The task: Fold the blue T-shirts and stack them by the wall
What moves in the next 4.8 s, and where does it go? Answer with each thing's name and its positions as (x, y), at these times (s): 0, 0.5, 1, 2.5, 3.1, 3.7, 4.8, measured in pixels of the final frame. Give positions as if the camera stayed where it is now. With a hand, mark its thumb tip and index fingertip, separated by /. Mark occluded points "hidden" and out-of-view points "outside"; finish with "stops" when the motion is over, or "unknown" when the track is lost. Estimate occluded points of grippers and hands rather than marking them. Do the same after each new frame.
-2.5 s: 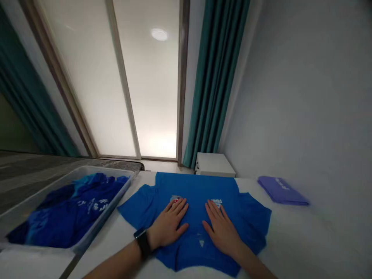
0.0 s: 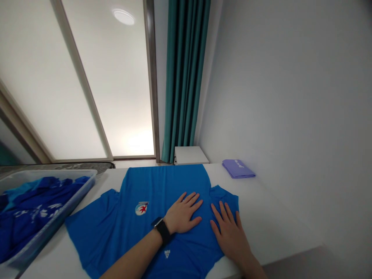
left hand: (202, 220)/(205, 201) (204, 208)/(206, 199) (208, 192)/(210, 191) (212, 191)/(211, 189) (209, 186)/(209, 189) (211, 187)/(211, 190) (210, 184)/(209, 189)
right hand: (210, 221)/(212, 205) (212, 221)/(214, 206) (213, 220)/(214, 206) (217, 184)/(214, 181) (218, 185)/(218, 187) (217, 184)/(216, 189) (230, 197)/(234, 199)

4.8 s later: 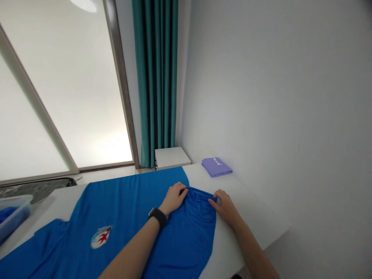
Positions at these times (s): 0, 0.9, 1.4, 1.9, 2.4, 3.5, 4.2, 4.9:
left hand: (187, 189)/(187, 194) (186, 190)/(188, 190) (178, 188)/(184, 189) (179, 193)/(181, 191) (175, 191)/(177, 188) (157, 223)/(157, 226) (153, 213)/(155, 214) (152, 213)/(155, 214)
right hand: (209, 199)/(213, 201) (212, 195)/(213, 185) (182, 222)/(173, 220) (177, 221)/(168, 222) (171, 226)/(160, 224) (176, 191)/(178, 193) (177, 189)/(174, 186) (191, 193)/(182, 191)

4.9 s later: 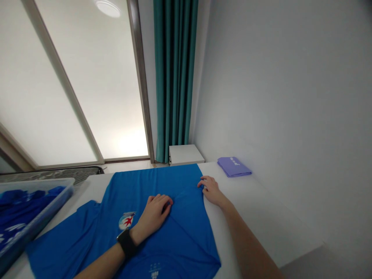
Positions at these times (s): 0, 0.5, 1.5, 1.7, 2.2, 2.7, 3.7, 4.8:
left hand: (169, 205)/(172, 207) (168, 206)/(171, 207) (192, 184)/(190, 185) (191, 185)/(189, 186) (191, 183)/(188, 185) (189, 185)/(192, 179) (187, 185)/(187, 186) (168, 206)/(165, 209)
right hand: (206, 190)/(197, 188) (205, 189)/(201, 187) (201, 186)/(201, 187) (201, 186)/(201, 185) (208, 185)/(200, 184) (203, 185)/(202, 185) (195, 186)/(196, 187) (194, 184)/(193, 186)

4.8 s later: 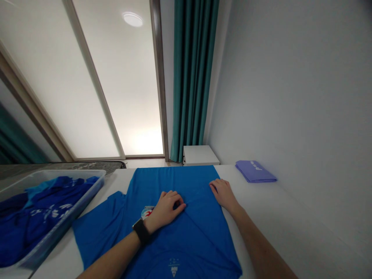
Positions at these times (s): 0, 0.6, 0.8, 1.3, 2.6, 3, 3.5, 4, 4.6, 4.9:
left hand: (186, 204)/(182, 207) (183, 205)/(182, 208) (182, 204)/(181, 209) (186, 209)/(193, 201) (217, 189)/(218, 188) (215, 189)/(214, 190) (214, 188)/(213, 190) (220, 192)/(216, 191) (213, 187)/(214, 188) (212, 186)/(214, 187)
right hand: (211, 186)/(209, 187) (208, 187)/(208, 189) (208, 186)/(207, 189) (224, 184)/(221, 183) (229, 193)/(219, 188) (222, 190)/(219, 189) (222, 187)/(221, 188) (231, 192)/(220, 186) (222, 190)/(220, 190) (223, 189)/(218, 188)

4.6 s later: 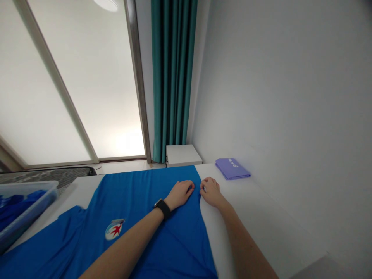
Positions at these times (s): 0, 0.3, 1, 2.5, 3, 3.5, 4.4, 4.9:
left hand: (192, 189)/(194, 190) (192, 187)/(193, 189) (188, 187)/(189, 185) (192, 234)/(191, 206) (174, 231)/(176, 206) (174, 231)/(177, 206) (145, 178)/(147, 170) (146, 179)/(146, 170)
right hand: (202, 190)/(201, 190) (203, 190)/(199, 189) (203, 186)/(200, 187) (199, 189)/(194, 181) (185, 233)/(190, 208) (186, 231)/(191, 209) (149, 178)/(152, 170) (148, 179)/(153, 171)

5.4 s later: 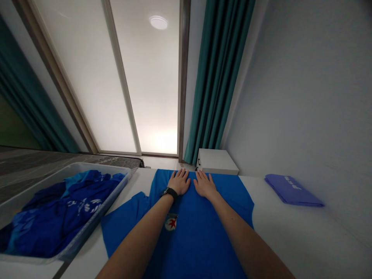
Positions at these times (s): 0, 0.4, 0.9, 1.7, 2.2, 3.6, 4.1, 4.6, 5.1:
left hand: (190, 179)/(189, 171) (191, 179)/(189, 171) (191, 179)/(189, 171) (212, 215)/(210, 197) (192, 219)/(193, 200) (135, 204)/(139, 194) (128, 203)/(137, 191) (132, 201)/(138, 190) (112, 204)/(124, 195)
right hand: (194, 180)/(197, 172) (198, 179)/(201, 172) (212, 187)/(213, 180) (214, 190)/(215, 182) (196, 206)/(197, 193) (185, 215)/(186, 202) (165, 201)/(162, 195) (146, 195)/(135, 193) (139, 202)/(131, 201)

